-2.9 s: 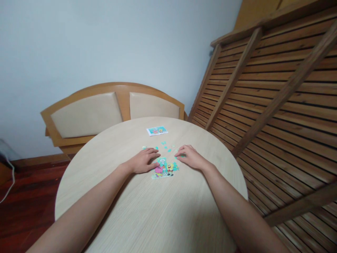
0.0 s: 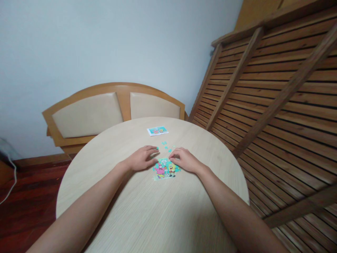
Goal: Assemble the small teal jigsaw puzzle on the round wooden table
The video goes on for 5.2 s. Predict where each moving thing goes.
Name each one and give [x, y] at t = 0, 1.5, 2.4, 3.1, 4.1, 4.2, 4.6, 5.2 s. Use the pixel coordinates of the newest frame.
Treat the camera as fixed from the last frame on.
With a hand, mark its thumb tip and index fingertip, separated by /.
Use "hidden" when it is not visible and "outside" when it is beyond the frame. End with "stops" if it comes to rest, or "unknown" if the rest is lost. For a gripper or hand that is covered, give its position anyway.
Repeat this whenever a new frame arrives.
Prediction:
left hand: [157, 161]/[160, 153] [141, 150]/[142, 151] [150, 154]/[152, 148] [155, 160]/[156, 150] [165, 174]/[169, 162] stops
right hand: [171, 159]/[170, 160] [182, 151]/[180, 151] [174, 151]/[171, 149] [163, 152]/[157, 150] [180, 161]/[176, 160] [180, 161]/[176, 159] [179, 163]/[177, 160] [180, 164]/[177, 160]

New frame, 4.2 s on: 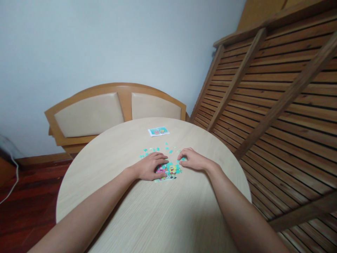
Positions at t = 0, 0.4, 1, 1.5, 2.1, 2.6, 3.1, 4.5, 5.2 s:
partly assembled cartoon jigsaw puzzle: [168, 171] [168, 171] [168, 171] [168, 171] [168, 171] [168, 171] [168, 171] [169, 170] [165, 162]
small teal puzzle piece: [179, 161] [179, 163] [179, 163] [179, 163] [178, 162] [171, 159] [171, 161] hidden hidden
left hand: [167, 177]/[170, 164] [167, 177]/[170, 164] [166, 177]/[170, 165] [166, 178]/[170, 165] [166, 177]/[170, 164] [166, 177]/[170, 164] [166, 177]/[171, 164] [167, 177]/[170, 164] [163, 166]/[165, 160]
right hand: [182, 163]/[178, 161] [181, 165]/[178, 162] [181, 166]/[178, 162] [181, 166]/[179, 163] [179, 165]/[178, 162] [172, 160]/[171, 160] [171, 162]/[172, 162] [178, 157]/[174, 153] [182, 163]/[179, 161]

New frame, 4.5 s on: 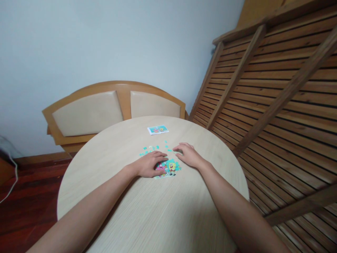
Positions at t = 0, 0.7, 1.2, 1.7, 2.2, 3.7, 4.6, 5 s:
partly assembled cartoon jigsaw puzzle: [167, 167] [164, 159] [164, 160] [165, 160] [164, 160] [165, 162] stops
pale puzzle piece: hidden [178, 158] [177, 166] [175, 165] [173, 166] hidden hidden hidden
left hand: [166, 174]/[169, 161] [162, 163]/[164, 158] [162, 163]/[165, 158] [162, 163]/[165, 158] [162, 163]/[165, 158] [163, 165]/[166, 160] [146, 151]/[146, 149] [143, 150]/[144, 148]
right hand: [176, 154]/[173, 151] [180, 160]/[178, 158] [179, 169]/[176, 165] [177, 168]/[174, 164] [175, 169]/[173, 166] [175, 162]/[173, 161] [186, 155]/[185, 156] [189, 152]/[186, 151]

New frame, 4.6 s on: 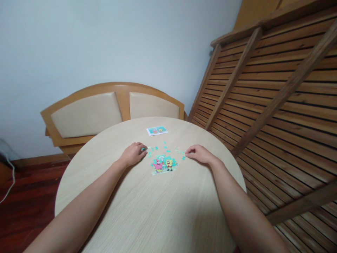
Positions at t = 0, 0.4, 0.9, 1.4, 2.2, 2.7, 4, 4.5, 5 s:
left hand: [146, 152]/[147, 150] [144, 150]/[144, 149] [141, 151]/[144, 149] [142, 150]/[145, 149] [144, 151]/[147, 150] [146, 151]/[147, 150] [161, 162]/[163, 158] [162, 167]/[165, 162] [162, 167]/[164, 161]
right hand: [186, 155]/[186, 156] [189, 152]/[186, 151] [191, 150]/[190, 149] [189, 153]/[189, 153] [187, 154]/[187, 155] [187, 152]/[187, 154] [182, 158]/[185, 159] [183, 160]/[182, 160] [184, 165]/[180, 161]

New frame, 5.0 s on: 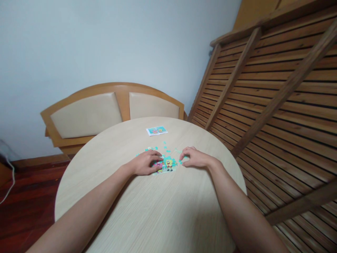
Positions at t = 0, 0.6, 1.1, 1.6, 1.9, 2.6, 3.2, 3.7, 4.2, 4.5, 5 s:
left hand: [162, 167]/[164, 162] [162, 167]/[165, 162] [162, 167]/[165, 162] [162, 168]/[165, 162] [162, 168]/[165, 162] [162, 168]/[165, 162] [161, 167]/[165, 162] [145, 153]/[148, 151] [153, 155]/[156, 152] [149, 155]/[152, 153] [140, 152]/[142, 152]
right hand: [184, 165]/[180, 161] [182, 167]/[180, 162] [181, 167]/[179, 163] [181, 163]/[179, 162] [180, 164]/[178, 162] [186, 153]/[184, 155] [187, 156]/[186, 157] [184, 156]/[183, 155] stops

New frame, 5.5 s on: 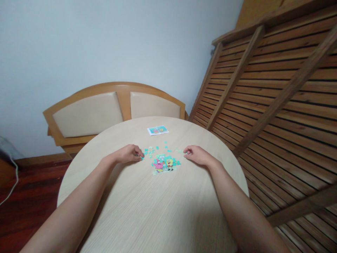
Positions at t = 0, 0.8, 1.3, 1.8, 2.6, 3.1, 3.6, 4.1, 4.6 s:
pale green puzzle piece: hidden hidden [148, 150] [147, 150] [155, 170] [154, 172] [156, 171] stops
left hand: [141, 159]/[142, 159] [149, 151]/[151, 151] [146, 151]/[150, 152] [147, 150]/[148, 152] [155, 169]/[156, 170] [156, 171]/[156, 172] [155, 175]/[152, 170] stops
right hand: [185, 156]/[184, 154] [185, 155]/[184, 154] [185, 156]/[184, 154] [184, 154]/[183, 154] [171, 173]/[167, 160] stops

